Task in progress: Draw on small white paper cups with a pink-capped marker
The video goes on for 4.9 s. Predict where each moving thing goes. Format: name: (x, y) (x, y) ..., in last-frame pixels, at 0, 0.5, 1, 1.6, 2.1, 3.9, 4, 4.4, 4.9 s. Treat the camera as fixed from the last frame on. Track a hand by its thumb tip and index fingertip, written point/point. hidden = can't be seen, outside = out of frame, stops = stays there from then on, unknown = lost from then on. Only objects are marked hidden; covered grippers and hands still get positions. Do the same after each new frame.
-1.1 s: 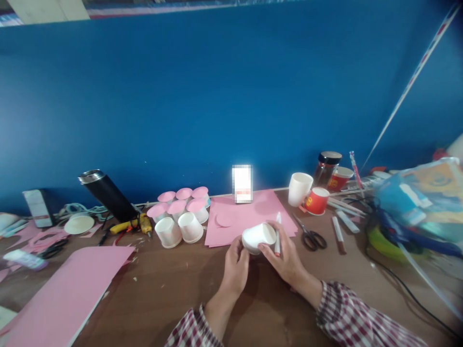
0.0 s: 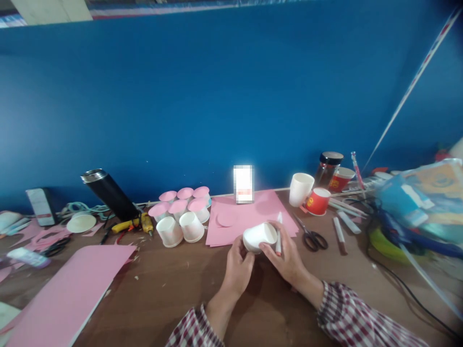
small white paper cup: (260, 237) (259, 237) (259, 237) (259, 237) (259, 237) (250, 237) stops
left hand: (253, 253)/(253, 237) (252, 254)/(252, 236) (252, 253)/(252, 236) (252, 253)/(252, 237) (252, 254)/(252, 237) (247, 248)/(242, 233) (246, 248)/(240, 232) (246, 246)/(239, 230) (248, 248)/(243, 232)

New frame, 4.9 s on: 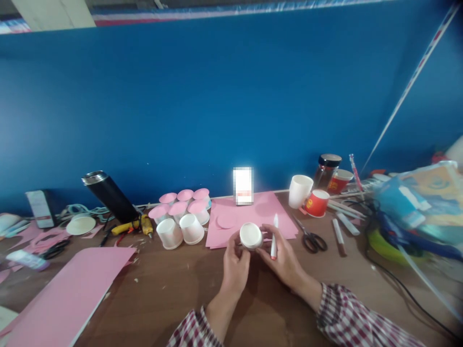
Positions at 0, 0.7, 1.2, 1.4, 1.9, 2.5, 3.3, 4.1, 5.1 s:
left hand: (248, 249)/(243, 233) (257, 249)/(246, 231) (256, 250)/(245, 233) (257, 249)/(246, 234) (252, 242)/(249, 237) (251, 242)/(249, 235) (270, 259)/(255, 232) (248, 244)/(242, 231) (259, 249)/(244, 231)

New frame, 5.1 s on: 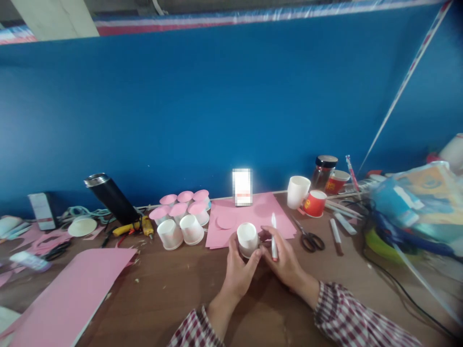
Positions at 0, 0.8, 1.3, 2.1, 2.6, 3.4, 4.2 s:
small white paper cup: (247, 239) (245, 237) (244, 235) (240, 237) (238, 236) (243, 238) (245, 240)
white marker with pink end: (274, 238) (275, 237) (271, 241) (271, 241) (268, 246) stops
left hand: (257, 248)/(243, 232) (249, 243)/(238, 231) (240, 240)/(231, 231) (231, 239)/(227, 232) (244, 239)/(236, 231) (241, 238)/(241, 232) (246, 238)/(243, 233)
right hand: (262, 246)/(263, 229) (263, 241)/(264, 227) (259, 249)/(259, 234) (260, 250)/(258, 235) (256, 258)/(254, 241) (259, 252)/(255, 239) (260, 248)/(255, 239)

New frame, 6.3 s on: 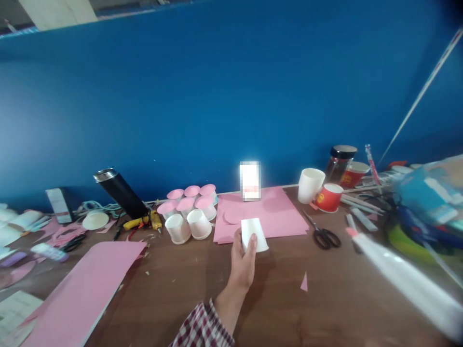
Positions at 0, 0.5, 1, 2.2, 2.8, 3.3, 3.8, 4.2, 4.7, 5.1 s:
small white paper cup: (254, 235) (255, 234) (255, 235) hidden (251, 230) (252, 231) (250, 230) (242, 229) (244, 229) (250, 226)
white marker with pink end: hidden hidden (312, 251) (280, 241) (293, 239) (294, 237) (296, 237) (294, 227) stops

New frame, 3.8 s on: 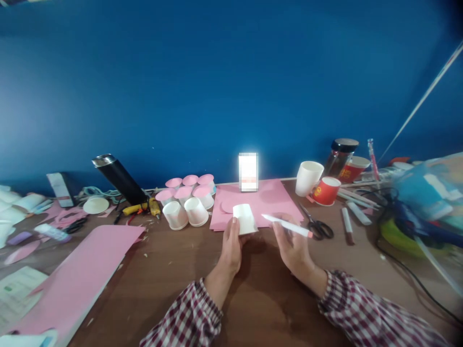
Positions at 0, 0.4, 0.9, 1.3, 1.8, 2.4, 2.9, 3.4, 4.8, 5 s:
left hand: (236, 218)/(243, 215) (232, 217)/(244, 212) (225, 214)/(245, 213) (237, 220)/(244, 213) (238, 217)/(247, 216) (242, 219)/(249, 217) (243, 218)/(254, 217) stops
right hand: (275, 223)/(272, 218) (282, 213)/(278, 226) (279, 213)/(277, 225) (279, 213)/(278, 228) (276, 215)/(276, 232) (278, 216)/(274, 223) (279, 222)/(273, 223) (277, 224)/(272, 226) (273, 228)/(270, 228) (272, 227)/(269, 228)

